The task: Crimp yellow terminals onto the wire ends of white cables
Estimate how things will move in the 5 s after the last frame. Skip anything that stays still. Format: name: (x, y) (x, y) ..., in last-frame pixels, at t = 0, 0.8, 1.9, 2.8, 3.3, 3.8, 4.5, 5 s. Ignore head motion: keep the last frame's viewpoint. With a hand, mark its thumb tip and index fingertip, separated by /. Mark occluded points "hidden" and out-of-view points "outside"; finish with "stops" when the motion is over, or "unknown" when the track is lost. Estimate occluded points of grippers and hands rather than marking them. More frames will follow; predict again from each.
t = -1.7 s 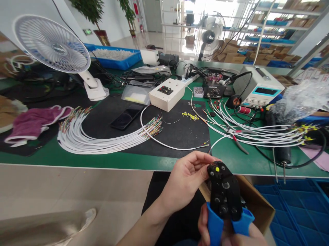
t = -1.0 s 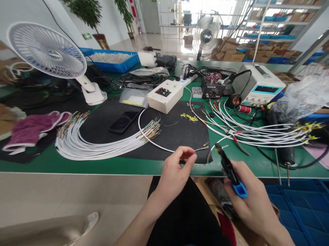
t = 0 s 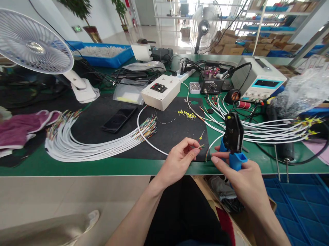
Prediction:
blue-handled crimping tool: (234, 145) (233, 143) (222, 157) (206, 170) (203, 171) (202, 173) (203, 172) (222, 169)
white cable: (148, 141) (146, 144) (141, 138) (141, 139) (139, 138) (138, 138) stops
yellow terminal: (229, 118) (230, 114) (213, 133) hidden hidden hidden hidden (212, 143)
left hand: (201, 149)/(200, 148) (205, 156)/(206, 155) (201, 138)/(203, 133) (190, 148)/(194, 144) (183, 153)/(189, 148) (181, 153)/(188, 149) (179, 153)/(185, 150) (191, 155)/(195, 147)
right hand: (213, 157)/(214, 156) (210, 156)/(211, 154) (210, 167)/(207, 163) (204, 178)/(205, 156) (202, 182)/(202, 162) (202, 183)/(201, 163) (201, 180)/(201, 163) (209, 177)/(205, 173)

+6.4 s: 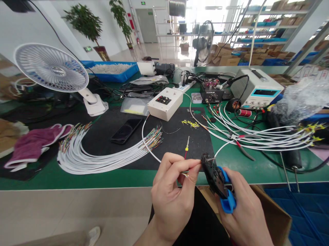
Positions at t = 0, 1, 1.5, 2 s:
blue-handled crimping tool: (220, 183) (218, 181) (223, 179) (234, 194)
yellow terminal: hidden (205, 158) (211, 158) (222, 164)
left hand: (195, 168)/(200, 165) (201, 161)/(205, 159) (207, 162)/(211, 160) (214, 172)/(221, 165)
right hand: (221, 192)/(219, 172) (211, 188)/(209, 178) (210, 180)/(211, 180) (218, 203)/(213, 187)

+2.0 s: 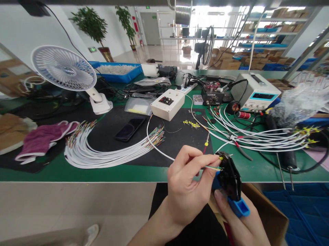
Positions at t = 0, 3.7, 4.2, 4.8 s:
blue-handled crimping tool: (231, 186) hidden hidden (235, 199)
yellow terminal: (221, 158) (208, 152) stops
left hand: (213, 165)/(220, 158) (226, 179)/(225, 181) (231, 182)/(227, 181) (207, 166)/(206, 164)

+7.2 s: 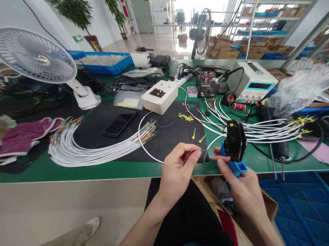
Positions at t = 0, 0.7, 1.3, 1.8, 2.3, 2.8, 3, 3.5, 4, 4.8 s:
blue-handled crimping tool: (235, 150) (222, 159) (215, 165) (206, 170) (203, 170) (200, 171) (199, 171) (200, 173) (203, 174) (212, 171)
white cable: (145, 149) (141, 147) (139, 147) (140, 146) (139, 147) (138, 148) (137, 148) (138, 146) (138, 147) (133, 149)
yellow terminal: (200, 141) (196, 129) (192, 132) (188, 138) (180, 140) (176, 144) (176, 145) (181, 146) (184, 146) (190, 145)
yellow terminal: (231, 125) (212, 138) (204, 142) hidden hidden hidden hidden hidden hidden (202, 153)
left hand: (199, 152)/(201, 152) (199, 147)/(202, 142) (195, 148)/(198, 144) (189, 151)/(193, 149) (183, 155)/(187, 152) (178, 158)/(183, 155) (179, 157)/(184, 153) (181, 156)/(186, 156) (185, 157)/(190, 159) (194, 161)/(199, 160)
right hand: (218, 161)/(214, 160) (210, 169)/(206, 169) (205, 173)/(208, 175) (204, 179)/(206, 155) (202, 180)/(205, 154) (203, 183)/(203, 155) (203, 183)/(203, 155) (204, 184)/(200, 161) (201, 179)/(202, 162) (203, 173)/(203, 164)

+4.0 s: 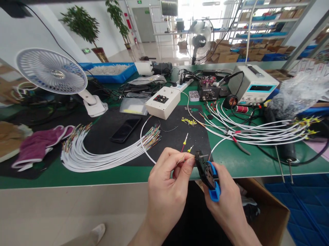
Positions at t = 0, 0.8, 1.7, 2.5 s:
blue-handled crimping tool: (208, 177) (218, 174) (235, 179) (235, 182)
white cable: (146, 152) (140, 155) (151, 151) (155, 155)
yellow terminal: hidden (207, 156) (226, 150) (225, 152)
left hand: (190, 161)/(195, 163) (199, 164)/(204, 163) (218, 156)/(223, 150) (216, 158)/(222, 154)
right hand: (206, 182)/(207, 165) (208, 177)/(208, 167) (218, 187)/(213, 172) (220, 192)/(214, 173)

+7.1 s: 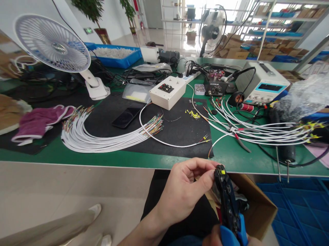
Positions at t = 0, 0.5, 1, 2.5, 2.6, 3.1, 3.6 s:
blue-handled crimping tool: hidden hidden (225, 189) (239, 144) (240, 145) (242, 145) (239, 145)
left hand: (219, 173)/(219, 174) (219, 172)/(220, 172) (204, 159)/(204, 154) (196, 149)/(196, 147) (208, 147)/(208, 140) (209, 148)/(215, 146) (212, 159)/(216, 156)

